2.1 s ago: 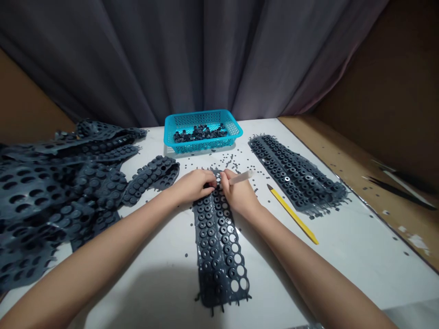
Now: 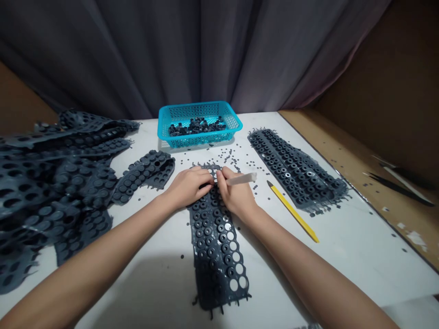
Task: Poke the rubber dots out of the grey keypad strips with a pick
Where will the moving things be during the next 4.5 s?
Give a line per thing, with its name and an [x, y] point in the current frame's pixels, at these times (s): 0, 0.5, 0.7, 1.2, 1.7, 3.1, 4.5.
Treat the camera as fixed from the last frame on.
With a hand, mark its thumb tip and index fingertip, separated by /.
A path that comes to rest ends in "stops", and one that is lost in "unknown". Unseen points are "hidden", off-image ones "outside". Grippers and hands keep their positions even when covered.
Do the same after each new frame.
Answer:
long white-handled pick: [239, 180] [241, 178] [261, 172] [249, 176] [238, 180] [254, 180] [258, 182]
left hand: [211, 185]/[210, 187] [197, 166]/[195, 168] [194, 173]/[195, 171] [213, 186]/[210, 185] [212, 192]/[211, 192] [213, 198]/[219, 195] [198, 189]/[203, 189]
right hand: [217, 173]/[220, 184] [219, 171]/[223, 185] [230, 166]/[236, 185] [224, 173]/[232, 188] [219, 177]/[218, 185] [227, 176]/[233, 193] [229, 180]/[235, 198]

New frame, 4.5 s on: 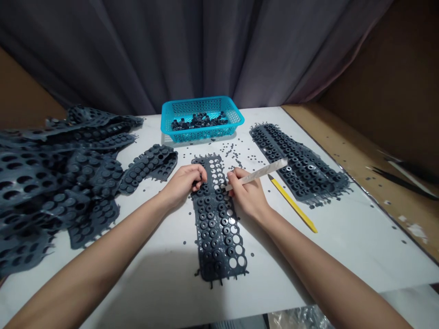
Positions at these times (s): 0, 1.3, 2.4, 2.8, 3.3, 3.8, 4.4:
long white-handled pick: [258, 174] [249, 180] [255, 173] [251, 176] [243, 181] [251, 177] [263, 170]
left hand: [200, 180]/[204, 180] [217, 192]/[215, 194] [211, 192]/[217, 195] [216, 199]/[219, 197] [215, 189]/[214, 191] [189, 116]/[189, 118] [187, 121]/[187, 99]
right hand: [229, 172]/[235, 188] [225, 176]/[230, 188] [229, 176]/[235, 190] [226, 178]/[230, 192] [224, 181]/[226, 192] [226, 177]/[236, 191] [234, 171]/[244, 186]

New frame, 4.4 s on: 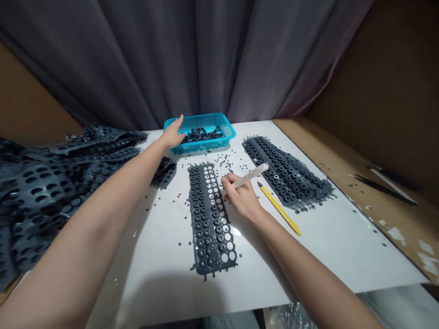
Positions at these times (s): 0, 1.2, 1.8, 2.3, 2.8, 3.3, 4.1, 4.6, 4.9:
long white-handled pick: [247, 178] [232, 185] [238, 183] [253, 194] [261, 193] [259, 204] [260, 209] [256, 213] [256, 216]
left hand: [185, 136]/[186, 118] [213, 208]/[211, 209] [199, 193]/[191, 192] [211, 216]/[218, 211] [215, 217]/[221, 212] [216, 216]/[219, 213] [206, 197]/[208, 198] [208, 214]/[210, 209] [206, 216]/[211, 207]
right hand: [223, 179]/[231, 192] [216, 191]/[222, 201] [215, 188]/[226, 199] [223, 193]/[230, 208] [228, 200]/[228, 200] [226, 210]/[227, 213] [227, 212]/[227, 216] [218, 214]/[215, 210] [218, 218]/[215, 216]

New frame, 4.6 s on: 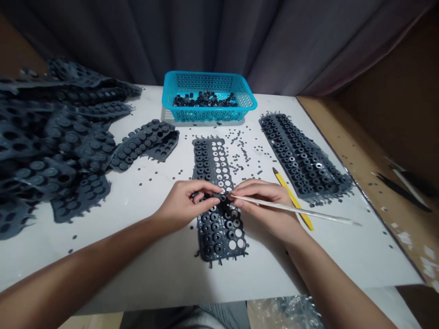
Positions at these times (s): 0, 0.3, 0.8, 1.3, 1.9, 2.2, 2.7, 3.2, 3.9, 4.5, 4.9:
long white-handled pick: [292, 209] [292, 214] [290, 213] [287, 216] [285, 215] [283, 215] [284, 221] [286, 220] [288, 205] [289, 213] [290, 215]
left hand: [217, 198]/[219, 193] [214, 200]/[221, 191] [211, 199]/[218, 188] [211, 201]/[216, 188] [211, 202]/[215, 189] [211, 202]/[215, 189] [212, 204]/[216, 193] [213, 208]/[216, 196] [216, 208]/[218, 202] [216, 209]/[217, 195] [214, 207]/[217, 195]
right hand: [234, 202]/[232, 197] [233, 207]/[231, 205] [232, 210]/[230, 208] [229, 211]/[229, 208] [227, 210]/[227, 207] [227, 210]/[227, 207] [228, 208]/[225, 206] [229, 204]/[226, 203] [240, 199]/[237, 197] [236, 213]/[232, 212] [233, 214]/[230, 212]

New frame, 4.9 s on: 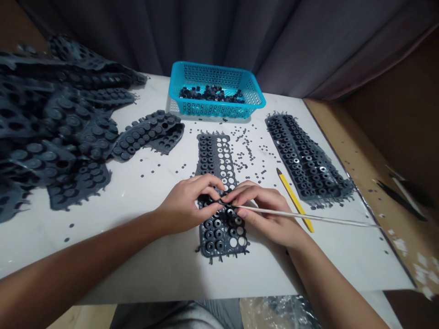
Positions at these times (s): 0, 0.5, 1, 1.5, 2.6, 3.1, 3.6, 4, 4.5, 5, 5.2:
long white-handled pick: [300, 216] [302, 220] [300, 221] [303, 224] [301, 218] [303, 221] [315, 208] [316, 203] [315, 203] [316, 196] [317, 195]
left hand: [218, 204]/[222, 192] [217, 204]/[221, 192] [216, 204]/[221, 191] [216, 204]/[221, 193] [217, 202]/[219, 197] [216, 203]/[219, 198] [219, 202]/[222, 195] [224, 204]/[225, 198] [224, 205]/[225, 199] [207, 81]/[206, 64] [203, 83]/[204, 66]
right hand: [239, 211]/[236, 209] [238, 211]/[235, 211] [236, 211]/[233, 211] [236, 210]/[232, 210] [238, 211]/[235, 211] [238, 211]/[233, 211] [257, 182]/[256, 182] [258, 178]/[255, 179] [256, 181]/[256, 181] [262, 174]/[260, 174] [264, 174]/[263, 174]

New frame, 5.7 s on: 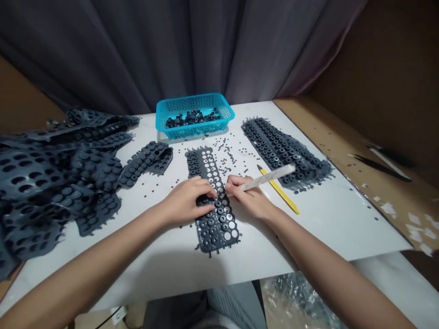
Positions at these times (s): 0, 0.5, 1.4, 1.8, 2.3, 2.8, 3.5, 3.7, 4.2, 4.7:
long white-handled pick: [262, 180] [250, 188] [248, 189] [247, 188] [276, 179] [283, 199] [275, 224] [274, 235] [266, 242] [275, 196]
left hand: [214, 205]/[216, 199] [216, 206]/[219, 203] [214, 202]/[215, 204] [206, 191]/[206, 193] [214, 203]/[212, 195] [219, 210]/[221, 205] [218, 208]/[215, 205] [215, 208]/[214, 206] [213, 209]/[212, 209] [210, 201]/[215, 208]
right hand: [225, 184]/[236, 196] [221, 191]/[227, 204] [221, 193]/[235, 202] [220, 192]/[234, 201] [232, 180]/[241, 194] [237, 185]/[239, 191] [226, 209]/[224, 212] [225, 216]/[223, 219] [225, 218]/[219, 221] [233, 200]/[238, 201]

